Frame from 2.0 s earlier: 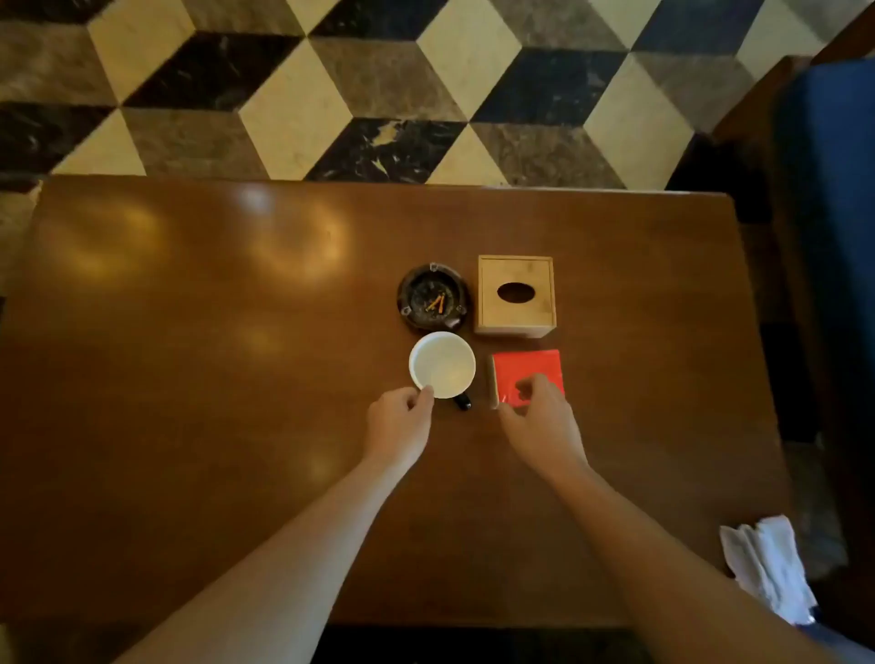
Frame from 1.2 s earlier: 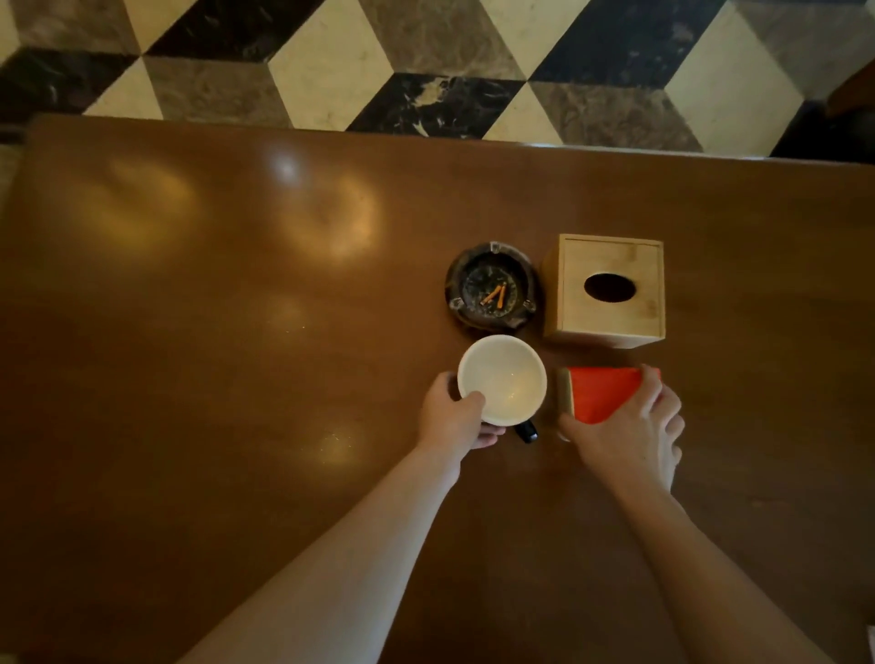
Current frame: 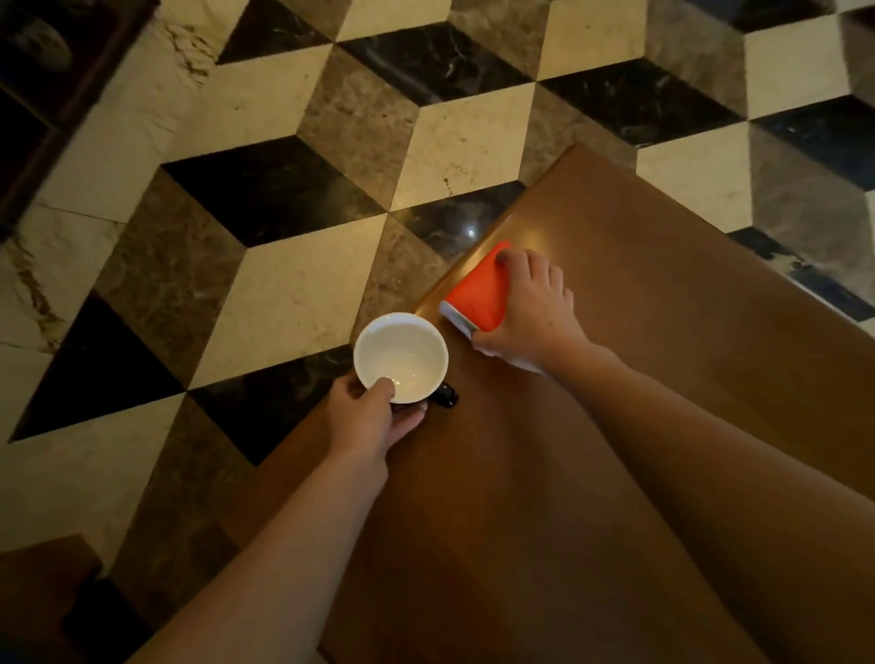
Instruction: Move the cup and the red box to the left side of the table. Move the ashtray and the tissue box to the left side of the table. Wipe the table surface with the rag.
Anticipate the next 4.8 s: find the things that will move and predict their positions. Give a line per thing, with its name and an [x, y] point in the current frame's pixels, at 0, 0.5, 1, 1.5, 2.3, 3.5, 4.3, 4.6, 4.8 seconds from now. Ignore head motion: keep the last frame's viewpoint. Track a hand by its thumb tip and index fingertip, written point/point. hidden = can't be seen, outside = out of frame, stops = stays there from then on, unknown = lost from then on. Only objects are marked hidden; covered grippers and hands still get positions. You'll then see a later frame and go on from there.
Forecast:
dark round ashtray: outside outside outside outside outside [474, 438] hidden hidden hidden
wooden tissue box: outside outside outside outside outside [562, 351] [804, 523] hidden hidden
left hand: [392, 388]/[356, 371] [399, 378]/[369, 374] [593, 536]/[572, 516] outside outside [477, 466]/[443, 451] outside outside outside
right hand: [466, 338]/[498, 250] [462, 339]/[493, 244] [685, 507]/[779, 440] outside outside [538, 394]/[549, 302] outside outside outside

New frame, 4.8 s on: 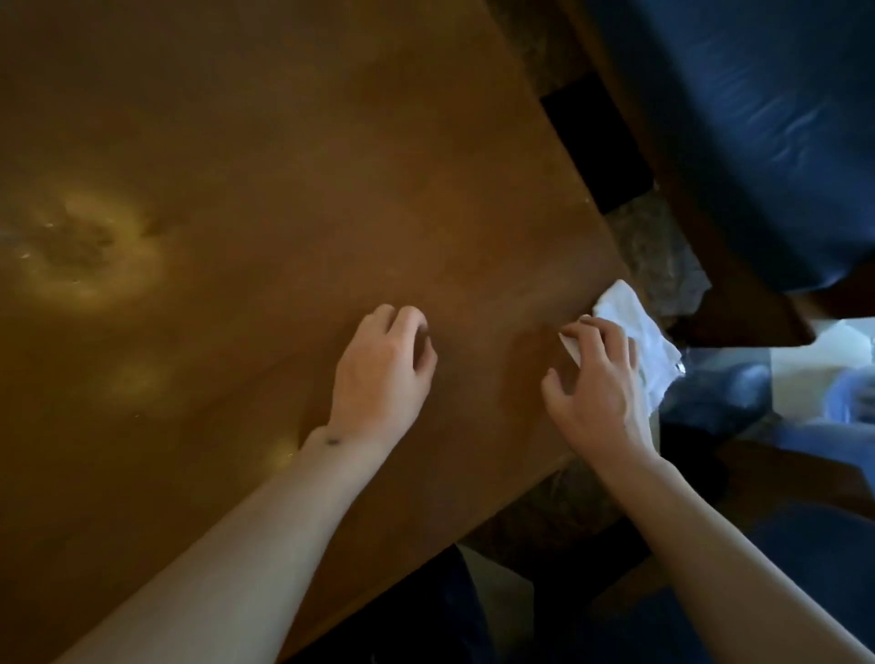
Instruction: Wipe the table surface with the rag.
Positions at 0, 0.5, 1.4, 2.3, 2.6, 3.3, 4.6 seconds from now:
white rag: [632, 349] [619, 337] [495, 134] [252, 27] [145, 117] [475, 64] [231, 276]
left hand: [425, 345]/[419, 332] [453, 264]/[447, 231] [174, 262]/[143, 226] [164, 184]/[132, 156] [142, 191]/[106, 164] [155, 191]/[102, 164] [178, 328]/[145, 302]
right hand: [548, 370]/[562, 329] [592, 343]/[637, 301] [467, 148]/[473, 105] [211, 40]/outside [105, 141]/[79, 89] [449, 72]/[457, 21] [211, 302]/[178, 261]

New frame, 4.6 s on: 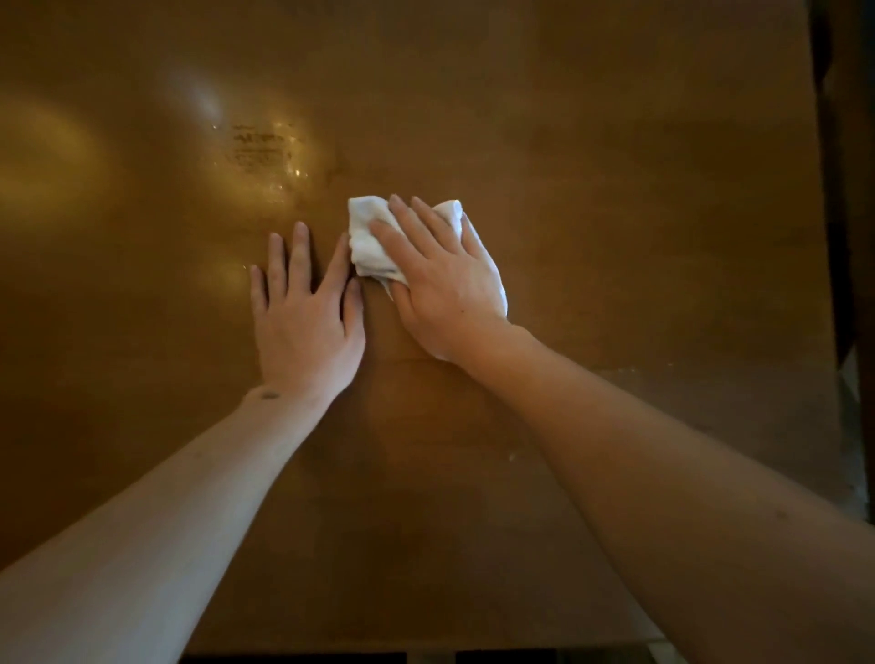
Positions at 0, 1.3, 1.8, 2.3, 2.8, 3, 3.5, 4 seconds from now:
white rag: [421, 256] [761, 388] [492, 369] [455, 430] [643, 403] [760, 425] [786, 545] [482, 498]
left hand: [355, 281]/[338, 241] [423, 410]/[389, 355] [366, 441]/[357, 387] [396, 462]/[375, 408] [482, 486]/[465, 429] [500, 483]/[483, 428] [489, 498]/[468, 442] [380, 542]/[369, 496]
right hand: [396, 273]/[388, 221] [744, 370]/[797, 341] [463, 381]/[508, 325] [430, 459]/[433, 395] [623, 430]/[627, 365] [732, 439]/[754, 381] [766, 526]/[837, 517] [449, 519]/[481, 465]

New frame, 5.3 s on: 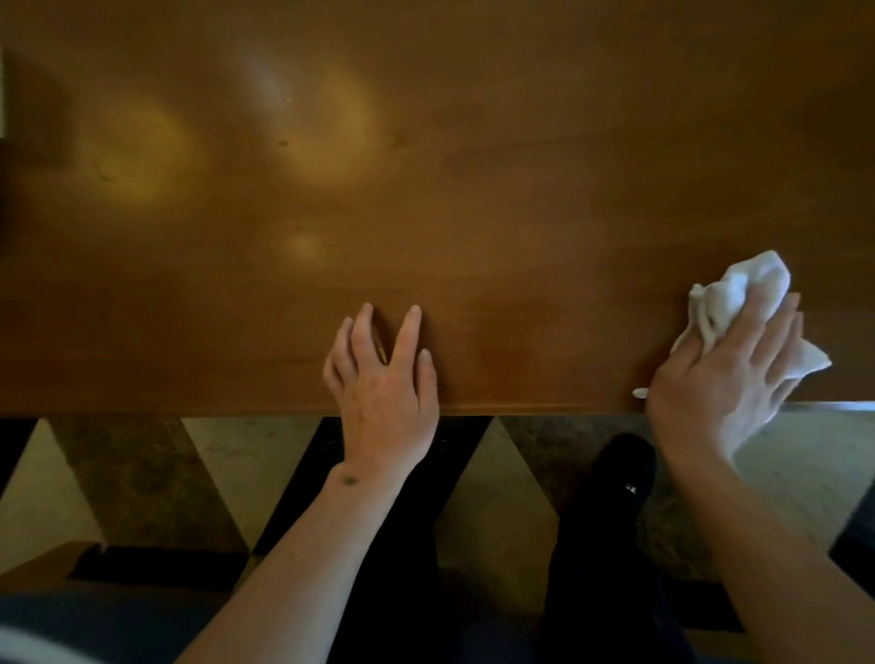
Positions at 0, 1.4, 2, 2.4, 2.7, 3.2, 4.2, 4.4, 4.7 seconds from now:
white rag: [742, 329] [587, 256] [408, 165] [286, 306] [424, 279] [512, 91] [465, 77] [453, 51] [340, 41]
left hand: [417, 351]/[404, 312] [347, 275]/[343, 243] [257, 222]/[250, 191] [203, 221]/[222, 203] [261, 222]/[264, 195] [283, 221]/[272, 181] [166, 170]/[159, 140] [142, 175]/[126, 156] [104, 255]/[84, 225]
right hand: [702, 319]/[781, 287] [564, 270]/[601, 214] [368, 205]/[393, 138] [239, 334]/[230, 278] [398, 318]/[396, 259] [486, 106]/[537, 46] [442, 94]/[479, 31] [426, 49]/outside [317, 48]/outside

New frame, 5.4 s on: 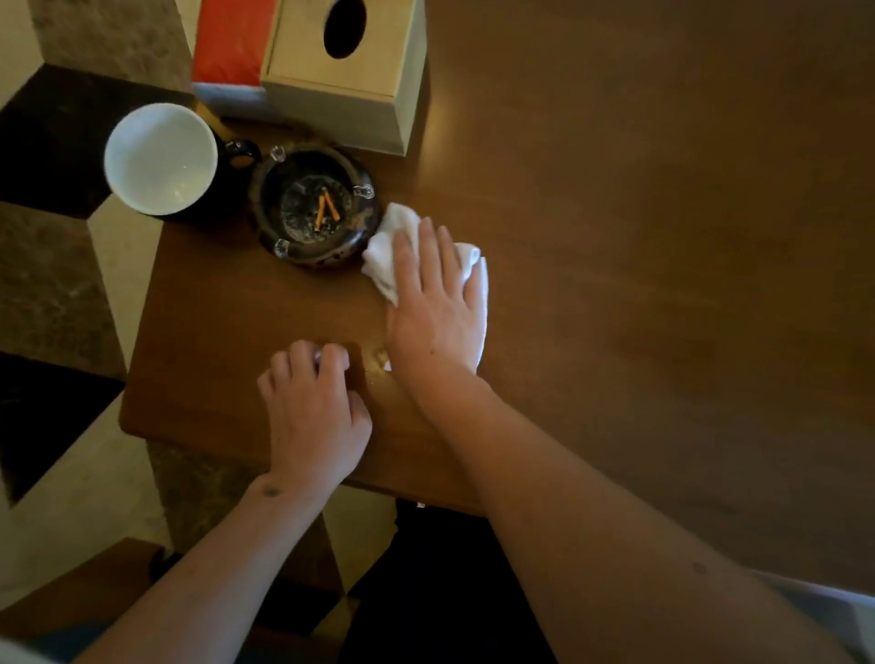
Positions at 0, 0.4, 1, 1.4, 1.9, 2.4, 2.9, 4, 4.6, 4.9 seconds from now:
white rag: [424, 271] [593, 284] [770, 365] [490, 324] [388, 407] [704, 478] [456, 430] [263, 337] [488, 229] [531, 193]
left hand: [343, 403]/[344, 373] [444, 367]/[448, 328] [401, 379]/[387, 342] [312, 389]/[304, 346] [322, 444]/[319, 394] [370, 441]/[361, 387] [226, 408]/[211, 361] [200, 412]/[184, 352] [402, 400]/[407, 337] [484, 343]/[486, 276]
right hand: [399, 299]/[407, 232] [566, 309]/[585, 247] [743, 356]/[813, 336] [456, 348]/[499, 290] [370, 435]/[372, 376] [671, 482]/[730, 449] [417, 443]/[466, 401] [261, 368]/[262, 302] [465, 258]/[489, 181] [506, 227]/[507, 149]

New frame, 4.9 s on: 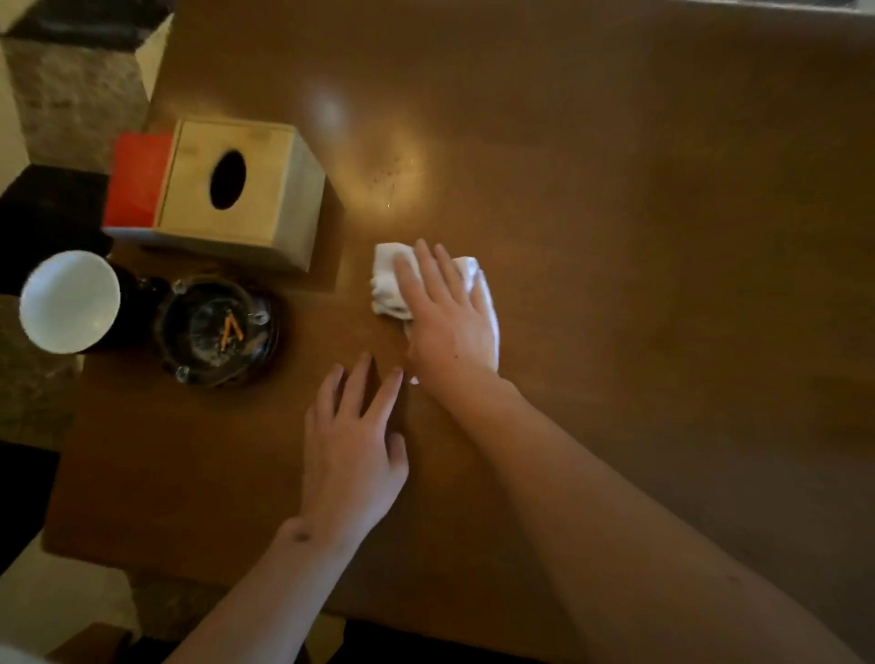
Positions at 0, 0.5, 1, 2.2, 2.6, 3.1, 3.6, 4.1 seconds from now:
white rag: [429, 294] [649, 247] [402, 219] [574, 338] [735, 467] outside outside outside
left hand: [389, 443]/[389, 377] [464, 280]/[451, 239] [409, 339]/[374, 291] [511, 412]/[513, 361] [692, 545]/[683, 489] outside outside outside
right hand: [409, 327]/[401, 258] [620, 262]/[665, 210] [382, 252]/[379, 183] [535, 354]/[570, 305] [696, 482]/[725, 430] outside outside outside

